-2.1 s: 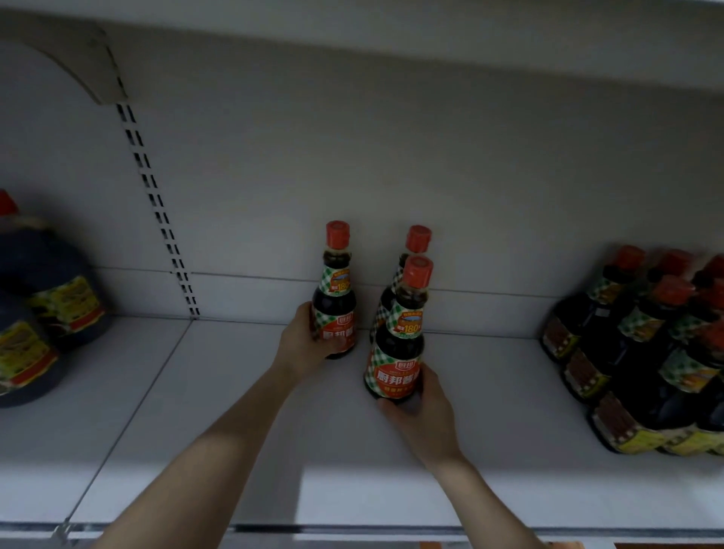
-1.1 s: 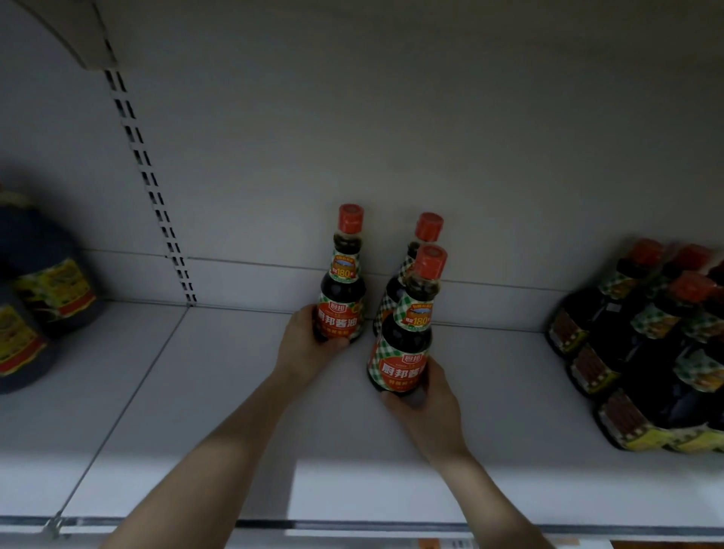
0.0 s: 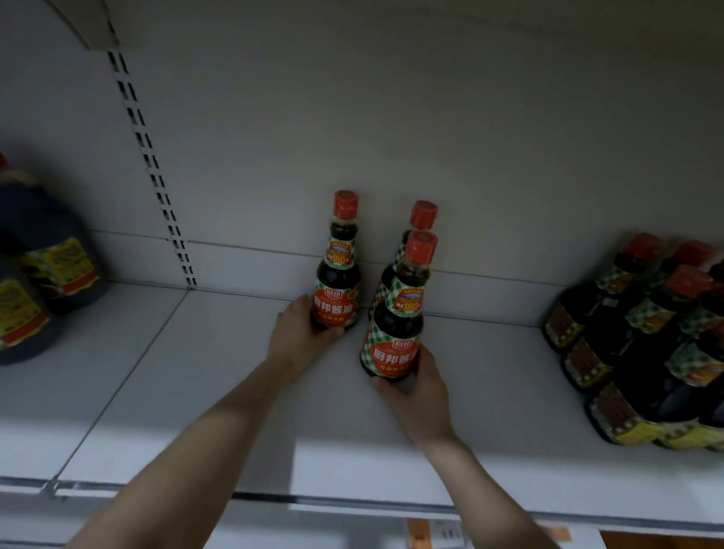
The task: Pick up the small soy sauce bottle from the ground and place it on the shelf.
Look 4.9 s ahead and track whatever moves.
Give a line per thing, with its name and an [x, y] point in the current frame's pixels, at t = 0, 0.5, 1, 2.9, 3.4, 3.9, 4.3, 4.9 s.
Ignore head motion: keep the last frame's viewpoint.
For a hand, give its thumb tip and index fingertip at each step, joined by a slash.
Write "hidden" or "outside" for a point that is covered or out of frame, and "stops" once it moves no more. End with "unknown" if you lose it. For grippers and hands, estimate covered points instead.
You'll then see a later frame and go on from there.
left hand: [349, 327]/[320, 303] [131, 456]/[126, 416] unknown
right hand: [372, 378]/[396, 338] [302, 441]/[338, 392] outside outside outside outside outside outside

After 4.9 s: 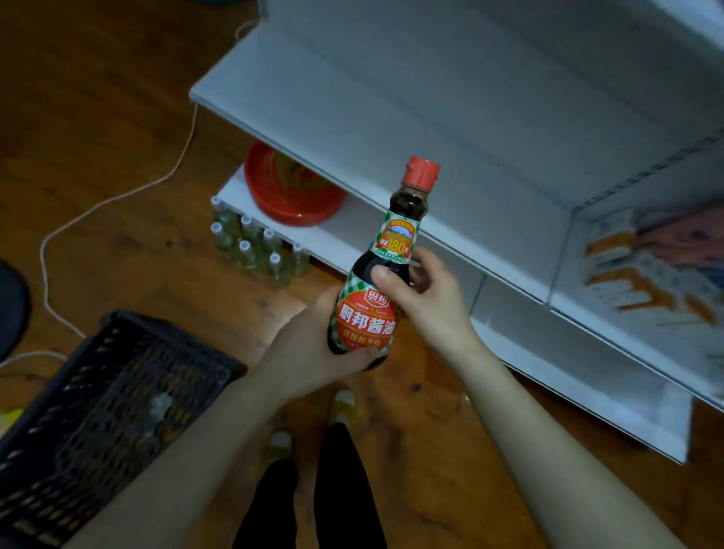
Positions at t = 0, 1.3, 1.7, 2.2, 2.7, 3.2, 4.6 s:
small soy sauce bottle with red cap: [380, 277] hidden outside outside outside outside outside
left hand: [386, 355]/[371, 293] outside outside outside outside outside outside

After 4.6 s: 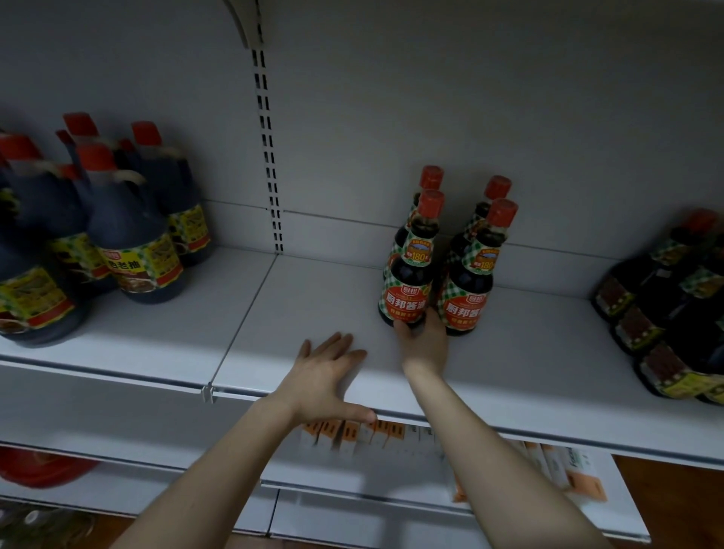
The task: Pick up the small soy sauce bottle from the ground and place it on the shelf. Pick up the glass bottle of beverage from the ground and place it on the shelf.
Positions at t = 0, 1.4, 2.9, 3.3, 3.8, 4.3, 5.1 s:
clear glass bottle with yellow label: hidden hidden outside outside [30, 547] outside outside
clear glass bottle with yellow label: hidden hidden [49, 527] [49, 527] [52, 526] [39, 538] outside
left hand: [376, 416]/[366, 345] outside outside outside outside outside outside
right hand: [399, 315]/[419, 303] outside outside/[16, 509] [58, 542]/[76, 500] [52, 543]/[59, 508] outside/[50, 518] outside

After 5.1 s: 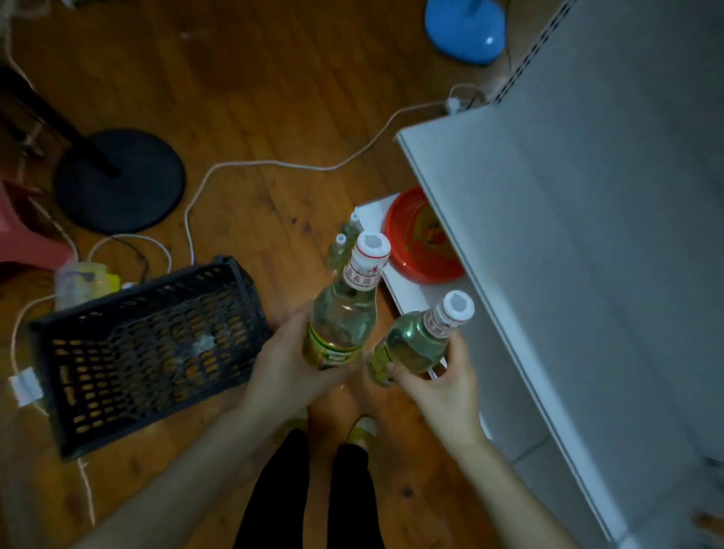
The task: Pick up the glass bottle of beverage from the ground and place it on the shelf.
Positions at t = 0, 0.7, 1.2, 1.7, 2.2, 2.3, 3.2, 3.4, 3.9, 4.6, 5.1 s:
clear glass bottle with yellow label: [343, 308] hidden hidden outside outside outside outside outside outside outside outside
clear glass bottle with yellow label: [415, 341] hidden hidden hidden outside outside outside outside outside outside outside

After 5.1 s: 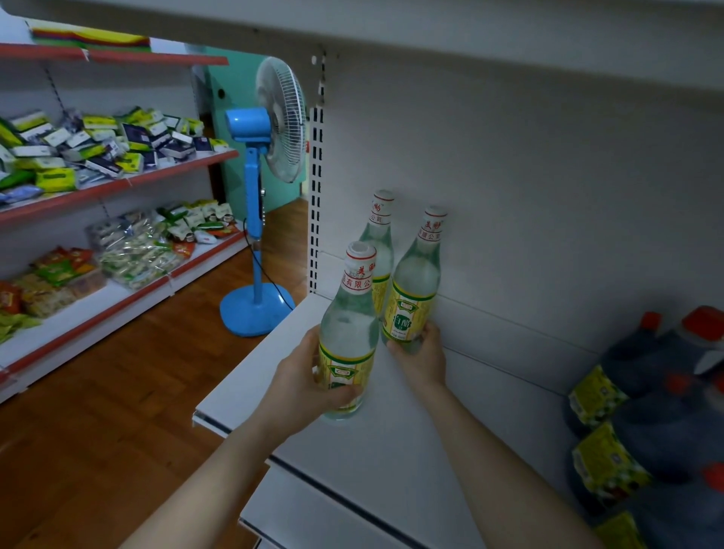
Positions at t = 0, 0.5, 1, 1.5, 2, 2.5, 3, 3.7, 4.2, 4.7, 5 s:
clear glass bottle with yellow label: [348, 332] [349, 332] [433, 343] [457, 315] [465, 299] [463, 299] [461, 295] [452, 295] stops
left hand: [361, 390]/[342, 331] [359, 390]/[344, 334] [436, 402]/[420, 336] [384, 430]/[371, 377] [387, 428]/[370, 376] [388, 427]/[369, 378] [382, 425]/[369, 377] outside outside outside outside
right hand: [387, 341]/[412, 326] [401, 348]/[419, 334] [421, 378]/[440, 343] [444, 340]/[465, 317] [441, 333]/[470, 309] [433, 358]/[456, 339] [436, 362]/[461, 349] [403, 534]/[412, 446] outside outside outside

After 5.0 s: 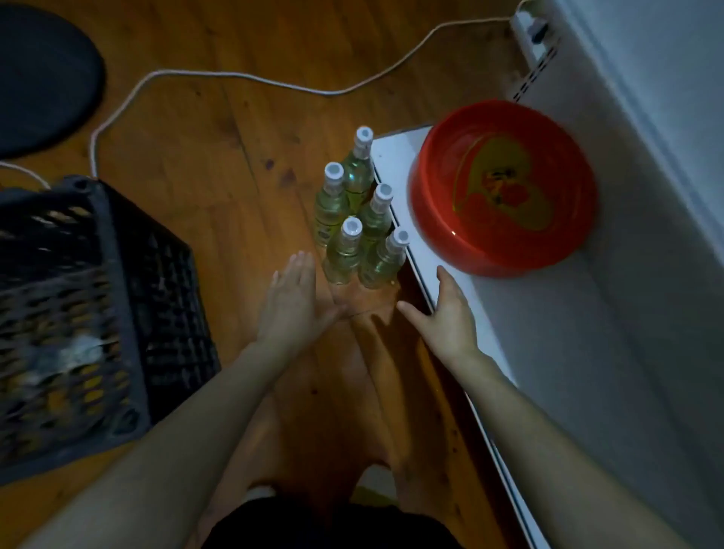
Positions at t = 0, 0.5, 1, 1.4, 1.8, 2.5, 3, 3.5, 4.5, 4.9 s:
clear glass bottle with yellow label: [343, 252] [347, 244] [332, 255] outside hidden hidden hidden hidden hidden hidden
clear glass bottle with yellow label: [384, 259] [389, 253] [405, 286] [581, 154] hidden hidden hidden hidden hidden hidden
left hand: [346, 300]/[307, 245] [357, 275]/[331, 230] [352, 300]/[320, 248] unknown
right hand: [399, 302]/[440, 263] [365, 270]/[401, 234] [376, 304]/[411, 260] [454, 215]/outside unknown

